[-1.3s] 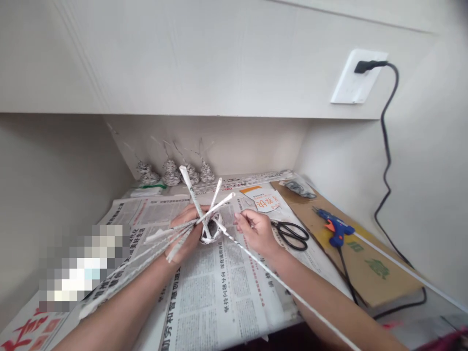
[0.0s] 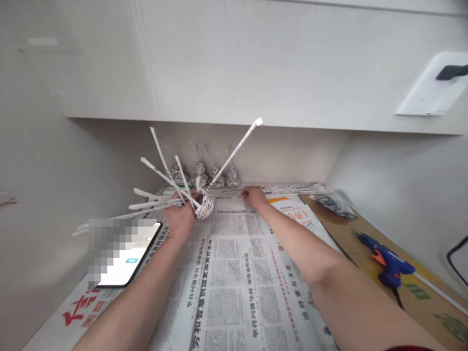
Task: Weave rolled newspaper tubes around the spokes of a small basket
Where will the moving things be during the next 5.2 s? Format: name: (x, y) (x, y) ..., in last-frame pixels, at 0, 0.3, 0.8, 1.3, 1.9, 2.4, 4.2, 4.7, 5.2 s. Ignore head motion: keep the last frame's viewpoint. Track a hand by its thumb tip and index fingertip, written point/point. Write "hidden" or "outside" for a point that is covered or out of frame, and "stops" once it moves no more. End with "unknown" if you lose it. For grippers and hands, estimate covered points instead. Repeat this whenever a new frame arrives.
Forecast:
small woven newspaper basket with long spokes: (203, 204) (202, 204) (202, 204) (207, 209) (207, 211) (213, 216) (235, 240) hidden hidden
rolled newspaper tube with red print: hidden hidden hidden (277, 190) (331, 179) (338, 185) (328, 241) stops
blue hot glue gun: (388, 260) (388, 260) (388, 260) (388, 260) (388, 260) (388, 260) (428, 279) (352, 278) (330, 277)
left hand: (199, 194)/(195, 191) (196, 194)/(194, 191) (196, 194)/(193, 190) (205, 197)/(202, 194) (206, 200)/(210, 202) (212, 208)/(218, 209) (239, 226)/(243, 226) unknown
right hand: (241, 194)/(242, 190) (239, 195)/(240, 190) (249, 190)/(245, 190) (243, 188)/(240, 188) (271, 186)/(262, 185) (277, 192)/(267, 192) (409, 283)/(405, 281) (339, 302)/(347, 333) (325, 302)/(332, 323)

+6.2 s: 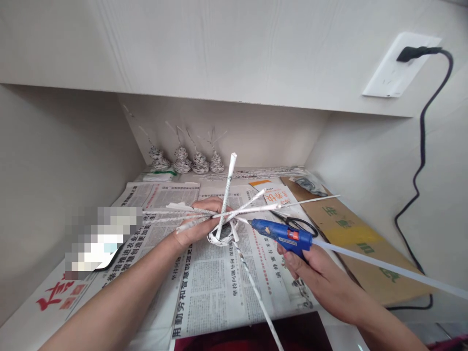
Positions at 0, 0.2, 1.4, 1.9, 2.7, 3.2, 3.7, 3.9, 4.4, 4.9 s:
small woven newspaper basket with long spokes: (222, 233) (222, 233) hidden hidden (198, 211) (200, 207) (200, 207) (201, 207) (205, 210) (211, 215)
rolled newspaper tube with red print: (292, 204) (292, 204) (292, 204) (292, 204) (276, 200) (279, 177) (286, 176) (288, 177) (289, 181) (285, 188)
blue hot glue gun: (287, 236) (285, 237) (338, 223) (367, 228) (356, 227) stops
right hand: (285, 253)/(288, 266) (287, 255)/(297, 270) (337, 225)/(334, 236) (358, 228)/(365, 236) (236, 204)/(235, 206) (240, 194)/(235, 195) (240, 194)/(236, 195) (239, 195)/(235, 196) (239, 198)/(233, 200) (234, 204)/(230, 198)

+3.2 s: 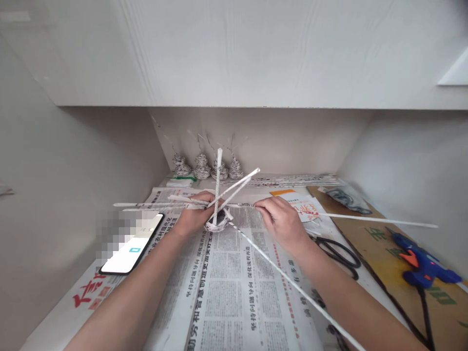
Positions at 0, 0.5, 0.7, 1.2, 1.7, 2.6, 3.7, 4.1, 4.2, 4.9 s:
small woven newspaper basket with long spokes: (217, 220) (218, 220) (218, 220) (223, 224) (228, 229) (233, 235) (234, 237) (232, 233) stops
rolled newspaper tube with red print: (328, 215) (341, 218) (344, 219) (342, 221) (335, 230) (324, 225) (317, 230) (305, 217) (305, 218) (269, 205)
left hand: (223, 203)/(223, 206) (223, 202)/(223, 205) (224, 202)/(223, 206) (228, 206)/(227, 211) (232, 213)/(231, 220) (234, 220)/(238, 226) (235, 218)/(235, 224) (232, 216)/(235, 221) (233, 217)/(235, 222) (231, 217)/(235, 215)
right hand: (261, 208)/(256, 209) (261, 209)/(257, 210) (260, 210)/(256, 210) (260, 213)/(253, 215) (254, 219)/(249, 211) (256, 221)/(251, 220) (250, 220)/(250, 215) (243, 224)/(240, 217) (242, 223)/(241, 217) (244, 222)/(250, 224)

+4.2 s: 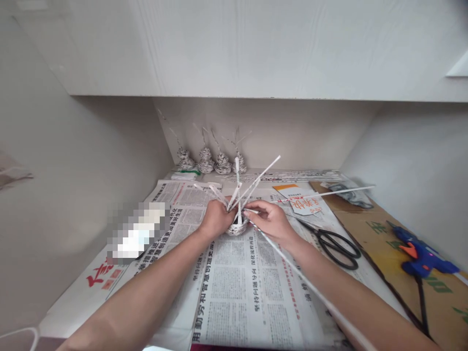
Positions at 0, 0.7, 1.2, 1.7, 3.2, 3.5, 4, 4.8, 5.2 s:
small woven newspaper basket with long spokes: (237, 223) (239, 223) (242, 227) (243, 227) (244, 231) (246, 232) (245, 232) (246, 235) (244, 236)
rolled newspaper tube with red print: (311, 197) (282, 186) (302, 193) (303, 195) (291, 190) (299, 171) (356, 200) (356, 191) (350, 193)
left hand: (237, 208)/(238, 212) (235, 207)/(239, 207) (239, 211)/(243, 213) (239, 212)/(242, 213) (243, 215)/(245, 220) (244, 217)/(246, 222) (244, 216)/(245, 218) (248, 230)/(250, 214) (241, 228)/(248, 217)
right hand: (246, 213)/(244, 208) (248, 212)/(253, 214) (250, 214)/(253, 216) (254, 213)/(258, 217) (254, 219)/(251, 217) (255, 216)/(255, 216) (257, 218)/(256, 220) (256, 219)/(254, 219) (256, 223)/(253, 221)

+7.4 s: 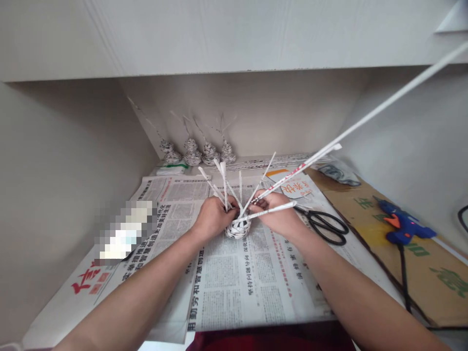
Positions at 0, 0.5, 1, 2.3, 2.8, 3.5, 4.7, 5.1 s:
rolled newspaper tube with red print: (338, 138) (296, 102) (337, 119) (357, 305) (356, 292) (344, 288) (329, 290) (332, 292)
right hand: (252, 208)/(248, 207) (253, 190)/(253, 192) (247, 205)/(250, 202) (242, 211)/(239, 208) (251, 201)/(249, 197) (249, 208)/(248, 206) (250, 209)/(248, 204) (246, 207)/(253, 208)

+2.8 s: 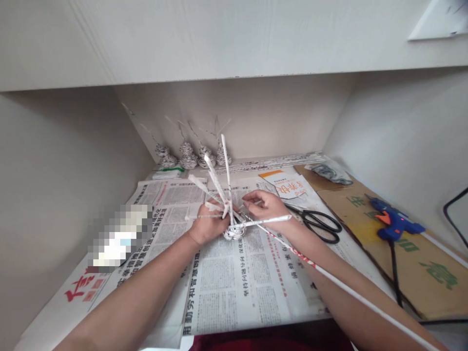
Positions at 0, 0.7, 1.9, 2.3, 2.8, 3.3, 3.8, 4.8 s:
small woven newspaper basket with long spokes: (233, 228) (235, 228) (235, 222) (233, 220) (235, 217) (234, 218) (237, 219) (233, 223)
rolled newspaper tube with red print: (347, 289) (336, 285) (321, 287) (323, 289) (322, 279) (316, 273) stops
left hand: (233, 213)/(237, 211) (235, 214)/(240, 213) (237, 213)/(236, 212) (235, 213)/(235, 210) (233, 212)/(234, 209) (229, 213)/(236, 206) (231, 220)/(237, 213) (226, 220)/(233, 216)
right hand: (245, 202)/(244, 199) (244, 209)/(243, 207) (244, 210)/(242, 205) (240, 208)/(247, 209) (246, 202)/(243, 202) (242, 205)/(232, 200) (241, 206)/(229, 196) (239, 213)/(229, 202)

